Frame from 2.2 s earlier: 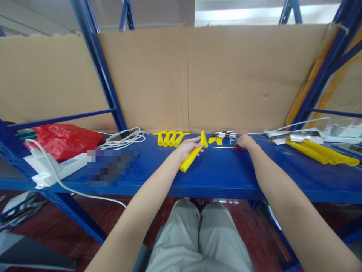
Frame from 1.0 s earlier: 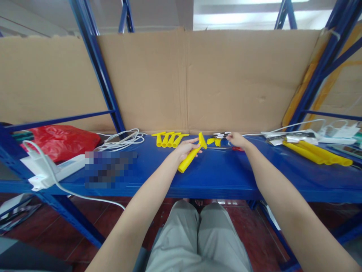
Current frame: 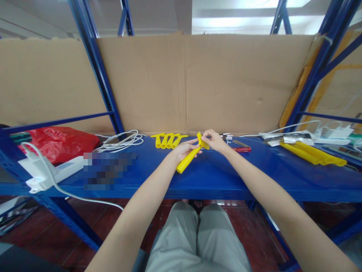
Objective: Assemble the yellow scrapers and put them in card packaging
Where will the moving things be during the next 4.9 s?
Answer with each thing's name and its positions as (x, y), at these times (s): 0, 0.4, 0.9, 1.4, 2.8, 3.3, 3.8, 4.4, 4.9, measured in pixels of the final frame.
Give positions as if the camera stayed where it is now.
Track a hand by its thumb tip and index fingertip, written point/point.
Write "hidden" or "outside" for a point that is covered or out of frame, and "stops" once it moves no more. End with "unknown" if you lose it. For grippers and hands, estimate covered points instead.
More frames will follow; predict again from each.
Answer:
red-handled screwdriver: (237, 150) (237, 150) (237, 150) (237, 150) (230, 150) (228, 149) (225, 149) (224, 142) (223, 143)
left hand: (199, 146)/(200, 138) (200, 146)/(200, 137) (200, 147)/(201, 137) (200, 147)/(202, 137) (192, 144)/(190, 135) stops
right hand: (200, 137)/(203, 139) (199, 137)/(203, 138) (200, 138)/(201, 140) (201, 138)/(204, 140) (237, 151)/(235, 150) (241, 152)/(233, 150) (231, 151)/(229, 150) (232, 145)/(228, 144) (232, 145)/(227, 144)

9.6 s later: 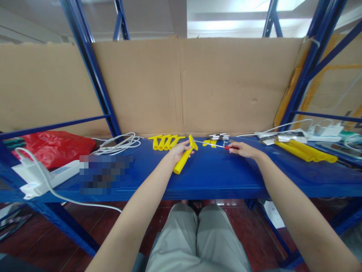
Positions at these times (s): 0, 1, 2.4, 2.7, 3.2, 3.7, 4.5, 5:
red-handled screwdriver: (222, 147) (222, 147) (221, 142) (220, 143) (221, 145) (218, 140) stops
left hand: (191, 148)/(189, 139) (191, 148)/(190, 140) (190, 148)/(189, 139) (189, 148)/(187, 139) (189, 147)/(187, 139) (187, 147)/(186, 139) (185, 146)/(182, 138) (185, 146)/(183, 138)
right hand: (229, 150)/(226, 150) (228, 150)/(226, 151) (228, 144)/(223, 143) (225, 145)/(225, 143) (228, 139)/(231, 142) (229, 135)/(232, 137) (229, 135)/(231, 142) (231, 129)/(235, 140)

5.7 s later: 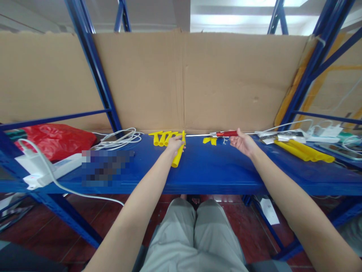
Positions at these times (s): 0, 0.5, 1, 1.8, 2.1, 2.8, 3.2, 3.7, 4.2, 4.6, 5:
red-handled screwdriver: (215, 134) (215, 139) (215, 135) (216, 136) (215, 133) (215, 136) (215, 134) (215, 136) (215, 136) (217, 147) (218, 145)
right hand: (235, 124)/(230, 133) (229, 133)/(229, 139) (231, 130)/(233, 135) (236, 127)/(229, 132) (235, 130)/(232, 129) (232, 131)/(230, 134) (233, 129)/(232, 131) (232, 129)/(232, 137) (232, 131)/(230, 134) (221, 145)/(221, 143) (223, 145)/(219, 144)

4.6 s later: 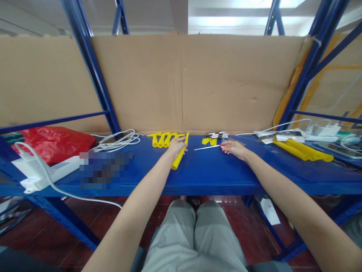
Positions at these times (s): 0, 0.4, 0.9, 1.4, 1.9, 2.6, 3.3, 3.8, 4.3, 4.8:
red-handled screwdriver: (216, 147) (217, 145) (218, 145) (220, 145) (218, 139) (218, 140) (216, 141) (212, 124) (212, 129) (210, 132)
left hand: (186, 144)/(185, 136) (187, 144)/(185, 136) (186, 144)/(185, 136) (185, 143)/(183, 136) (188, 144)/(186, 136) (188, 145)/(187, 136) (185, 143)/(182, 135) (183, 141)/(180, 134) stops

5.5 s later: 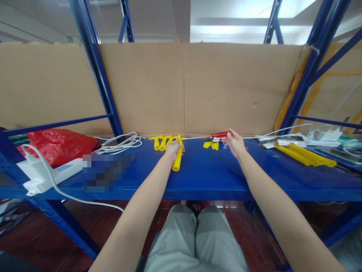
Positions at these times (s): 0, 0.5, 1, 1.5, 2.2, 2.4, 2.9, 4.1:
right hand: (224, 130)/(226, 128) (227, 130)/(230, 133) (230, 133)/(228, 134) (229, 129)/(230, 136) (230, 134)/(229, 139) (230, 135)/(229, 140) (228, 136)/(227, 141) (229, 135)/(228, 138)

